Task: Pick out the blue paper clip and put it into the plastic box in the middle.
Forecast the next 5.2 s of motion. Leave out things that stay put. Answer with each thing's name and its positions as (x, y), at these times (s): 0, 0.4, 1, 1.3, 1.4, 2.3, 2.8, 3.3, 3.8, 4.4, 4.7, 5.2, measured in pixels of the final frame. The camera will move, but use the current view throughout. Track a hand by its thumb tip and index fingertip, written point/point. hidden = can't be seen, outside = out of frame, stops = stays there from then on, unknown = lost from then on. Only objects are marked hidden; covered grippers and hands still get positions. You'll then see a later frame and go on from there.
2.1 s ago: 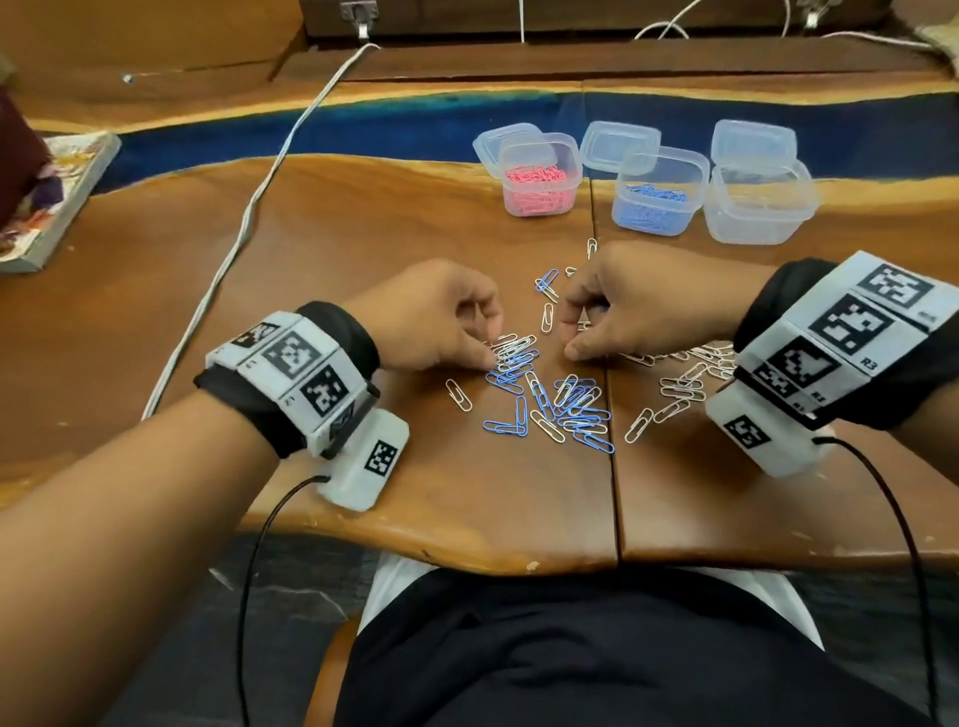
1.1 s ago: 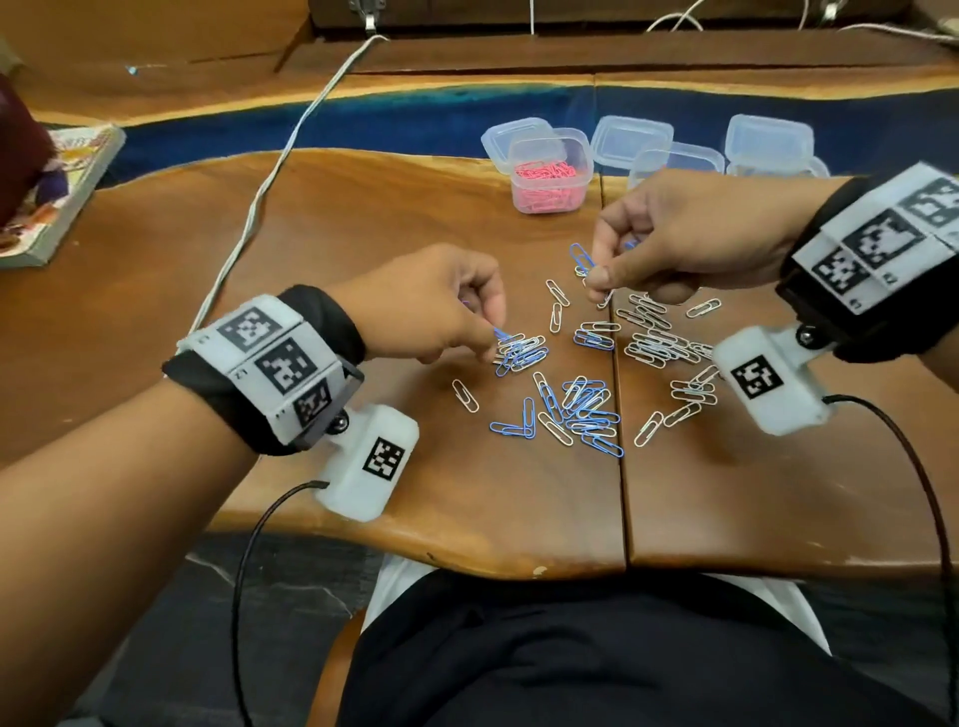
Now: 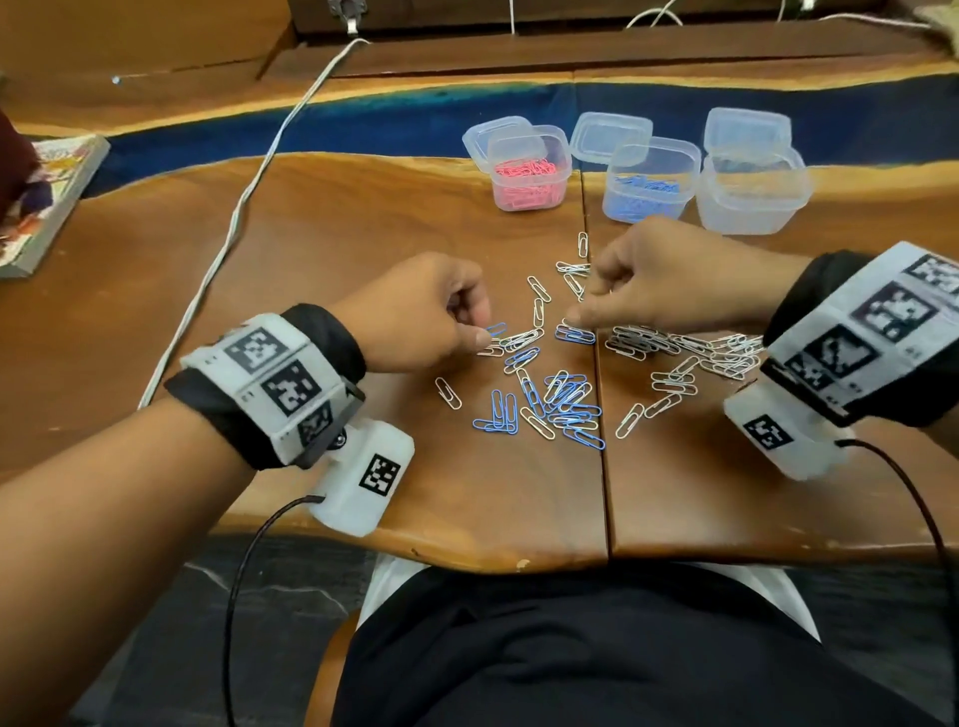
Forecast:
bunch of blue paper clips: (494, 328) (448, 325) (495, 310) (518, 304) (510, 319) hidden hidden (507, 258) (619, 123) hidden hidden hidden
bunch of blue paper clips: hidden hidden (605, 305) (596, 321) (590, 317) hidden hidden (686, 185) hidden hidden hidden hidden
bunch of blue paper clips: (499, 417) (499, 417) (499, 417) (499, 417) (499, 417) (499, 417) (499, 417) (499, 417) (499, 417) (499, 417) (562, 417) (559, 424)
left hand: (486, 336)/(485, 329) (468, 322)/(481, 322) (532, 345)/(525, 345) (512, 308)/(513, 313) (492, 319)/(516, 321) (513, 413)/(509, 400) (490, 348)/(478, 373) (541, 227)/(544, 242) (645, 115)/(667, 113) (579, 287)/(584, 278) (546, 455)/(542, 419) (544, 439)/(534, 428)
right hand: (565, 312)/(605, 320) (560, 326)/(568, 328) (591, 302)/(596, 303) (599, 322)/(584, 323) (605, 322)/(564, 325) (524, 399)/(549, 391) (538, 382)/(561, 387) (662, 192)/(666, 163) (677, 81)/(672, 109) (662, 259)/(656, 262) (591, 368)/(578, 360) (576, 384)/(575, 380)

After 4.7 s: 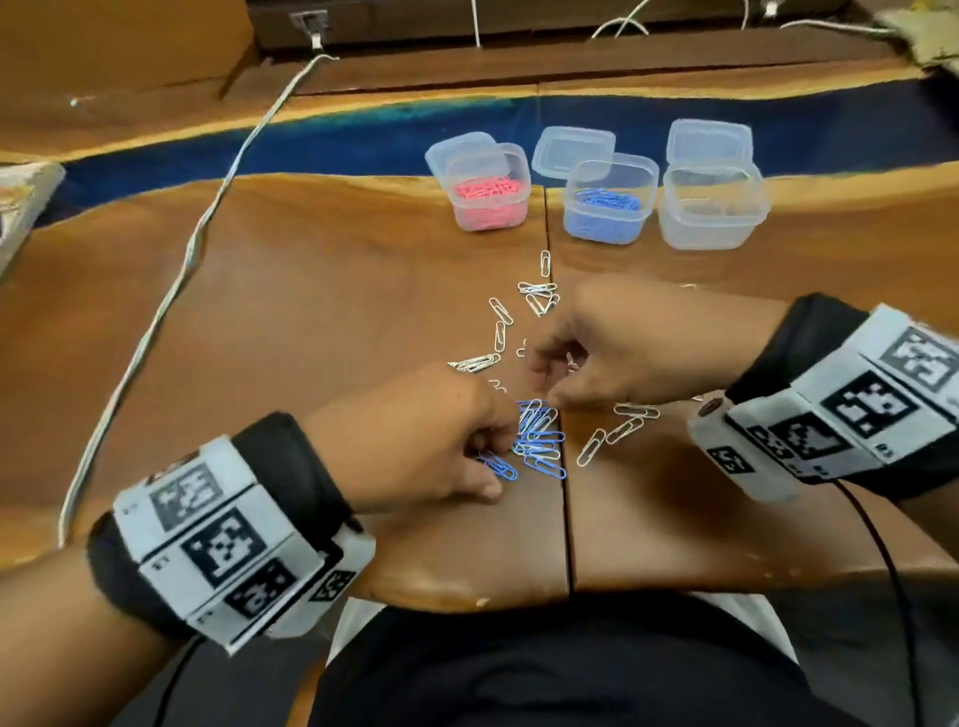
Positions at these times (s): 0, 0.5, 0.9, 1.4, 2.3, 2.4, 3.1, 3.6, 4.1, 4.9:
bunch of blue paper clips: (499, 466) (509, 459) (484, 457) (500, 419) hidden hidden hidden hidden hidden (520, 400)
bunch of blue paper clips: (539, 439) (539, 439) (539, 439) (539, 439) (539, 439) (539, 439) (544, 464) (545, 455) (593, 377) hidden
left hand: (503, 488)/(501, 450) (504, 469)/(495, 458) (497, 457)/(480, 456) (482, 420)/(511, 412) (514, 431)/(495, 430) (506, 434)/(487, 435) (511, 391)/(520, 398) (538, 417)/(531, 413) (533, 390)/(509, 404) (520, 411)/(517, 397)
right hand: (548, 396)/(536, 388) (537, 411)/(535, 406) (543, 423)/(541, 413) (582, 389)/(583, 386) (528, 430)/(545, 423) (530, 429)/(547, 424) (559, 449)/(563, 443) (559, 454)/(568, 458) (609, 395)/(568, 406) (553, 471)/(561, 478)

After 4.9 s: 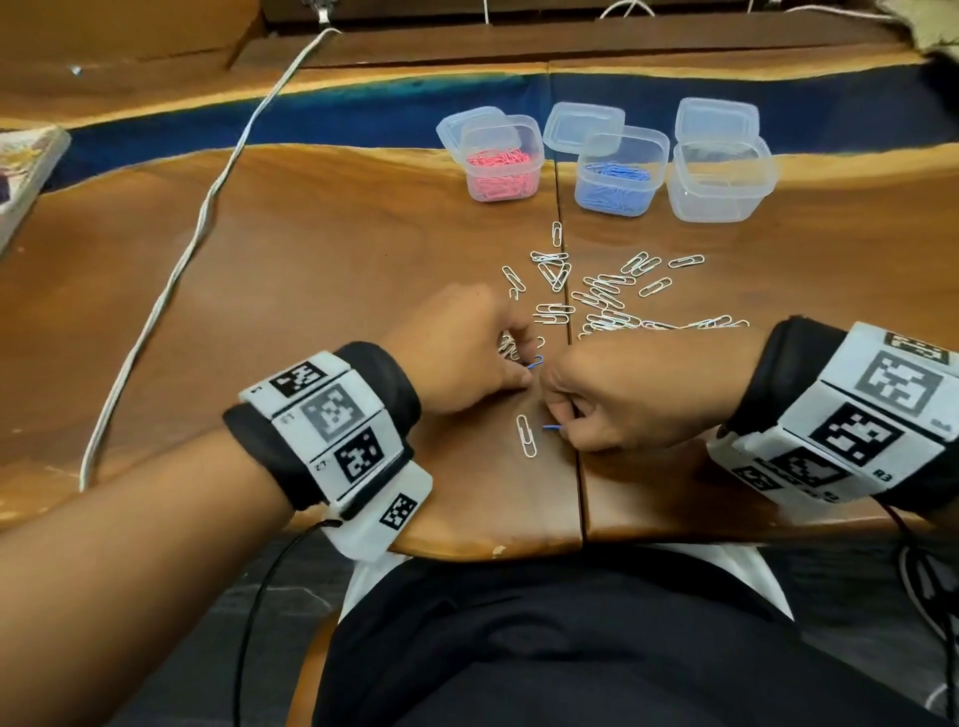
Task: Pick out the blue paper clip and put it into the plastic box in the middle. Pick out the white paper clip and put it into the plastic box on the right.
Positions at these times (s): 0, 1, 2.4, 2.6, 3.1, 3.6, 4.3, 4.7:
bunch of white paper clips: hidden (675, 317) (649, 319) (621, 311) (615, 321) (654, 287) (716, 173) hidden
bunch of white paper clips: hidden hidden (515, 326) (511, 334) (585, 319) (599, 322) (640, 241) (732, 163)
left hand: (535, 372)/(532, 359) (506, 284)/(513, 258) (542, 362)/(522, 292) (527, 468)/(504, 341) (596, 350)/(591, 301) (593, 318)/(592, 321) (632, 256)/(617, 259) (772, 134)/(768, 133)
right hand: (567, 427)/(575, 435) (657, 103)/(650, 113) (664, 345)/(664, 318) (623, 336)/(639, 307) (610, 337)/(612, 321) (641, 302)/(642, 310) (730, 129)/(737, 138) (812, 115)/(817, 141)

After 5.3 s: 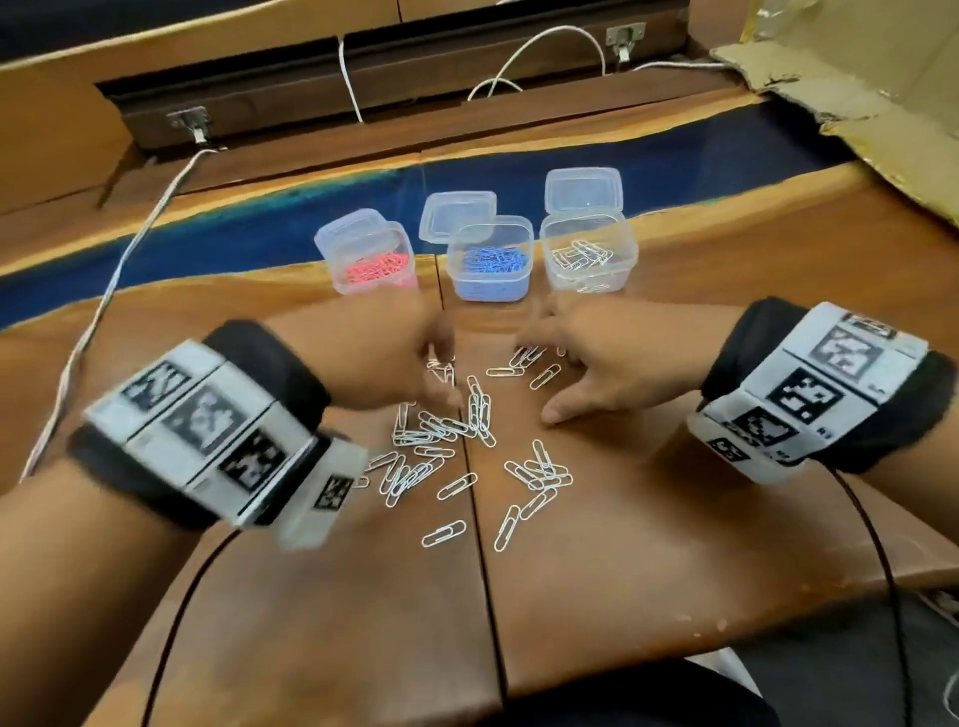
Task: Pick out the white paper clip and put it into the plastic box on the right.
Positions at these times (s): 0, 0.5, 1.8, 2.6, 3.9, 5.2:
bunch of white paper clips: (526, 361) (491, 432) (474, 425) (585, 249) hidden hidden
bunch of white paper clips: (415, 454) (424, 451) (439, 441) (444, 428) hidden hidden
bunch of white paper clips: hidden hidden hidden (512, 437) (506, 435) (476, 445)
bunch of white paper clips: hidden hidden hidden (435, 373) (437, 374) (442, 451)
left hand: (470, 396)/(458, 362) (445, 528)/(448, 408) (456, 452)/(451, 418) (433, 436)/(410, 442) (431, 339)/(454, 340) (443, 442)/(428, 453)
right hand: (542, 417)/(520, 356) (505, 465)/(500, 415) (489, 422)/(493, 430) (602, 241)/(593, 239) (514, 426)/(534, 386) (473, 424)/(470, 436)

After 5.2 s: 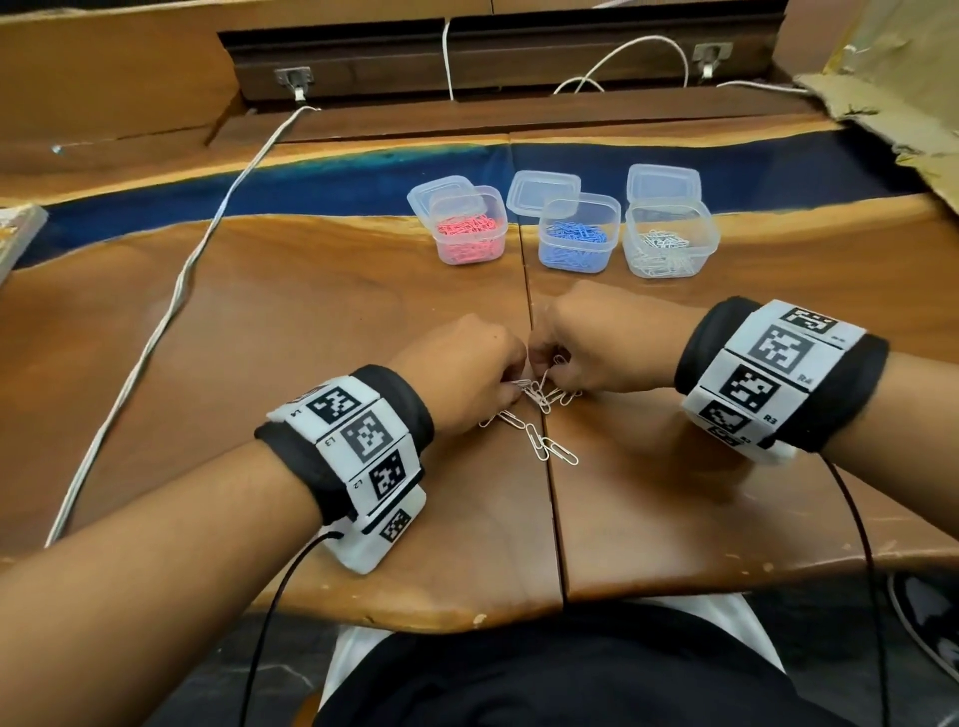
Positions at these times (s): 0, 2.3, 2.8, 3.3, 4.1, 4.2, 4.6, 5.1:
white paper clip: (622, 309) (622, 309) (616, 353) (594, 336) hidden hidden hidden hidden
white paper clip: hidden (459, 423) (460, 424) (470, 427) (450, 368) (436, 371) (437, 377) (439, 386)
left hand: (522, 382)/(508, 389) (492, 388)/(475, 390) (484, 381)/(467, 395) (467, 419)/(447, 426) (462, 357)/(481, 363) (457, 323)/(457, 353) (491, 408)/(484, 394) (473, 348)/(470, 358)
right hand: (550, 371)/(546, 381) (664, 435)/(648, 422) (617, 355)/(633, 355) (595, 344)/(589, 361) (547, 375)/(576, 398) (557, 362)/(586, 384) (576, 325)/(578, 344) (539, 353)/(573, 365)

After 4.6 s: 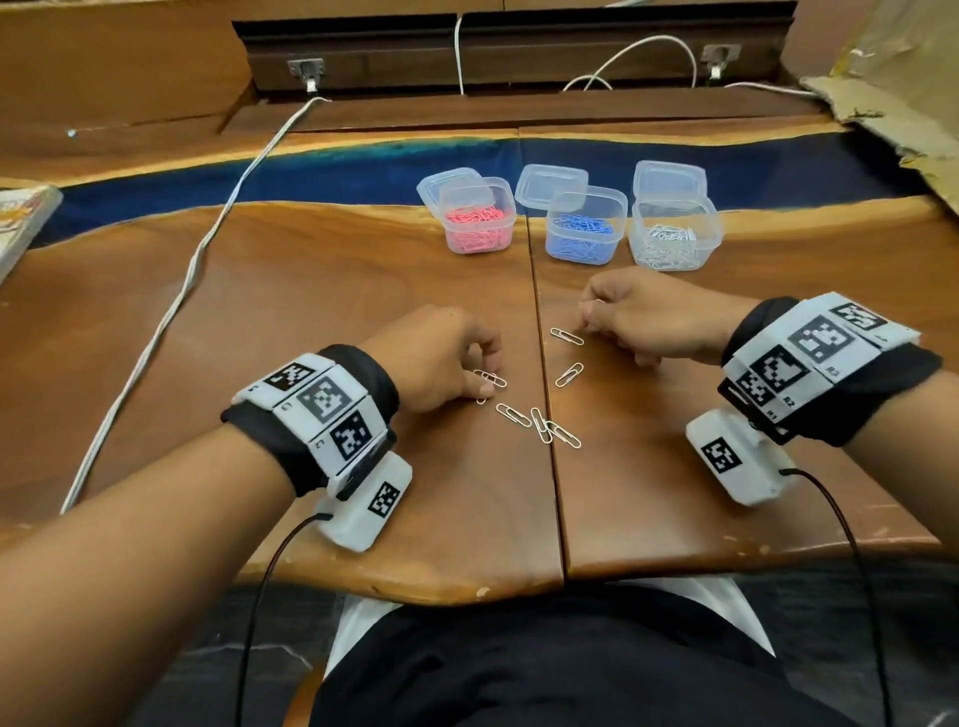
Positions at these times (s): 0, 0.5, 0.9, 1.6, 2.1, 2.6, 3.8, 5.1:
white paper clip: (514, 415) (514, 415) (514, 415) (518, 396) hidden hidden hidden hidden
white paper clip: (566, 336) (552, 345) (562, 347) (562, 347) (562, 347) (562, 347) (562, 347) (549, 345)
left hand: (496, 392)/(490, 378) (481, 332)/(478, 341) (454, 370)/(466, 336) (519, 396)/(499, 408) (514, 380)/(519, 379) (539, 422)/(530, 411) (707, 200)/(687, 196) (500, 365)/(496, 373)
right hand: (581, 313)/(583, 331) (545, 340)/(577, 352) (551, 303)/(579, 335) (554, 385)/(582, 393) (559, 412)/(567, 401) (558, 431)/(577, 436) (759, 160)/(756, 163) (554, 346)/(564, 349)

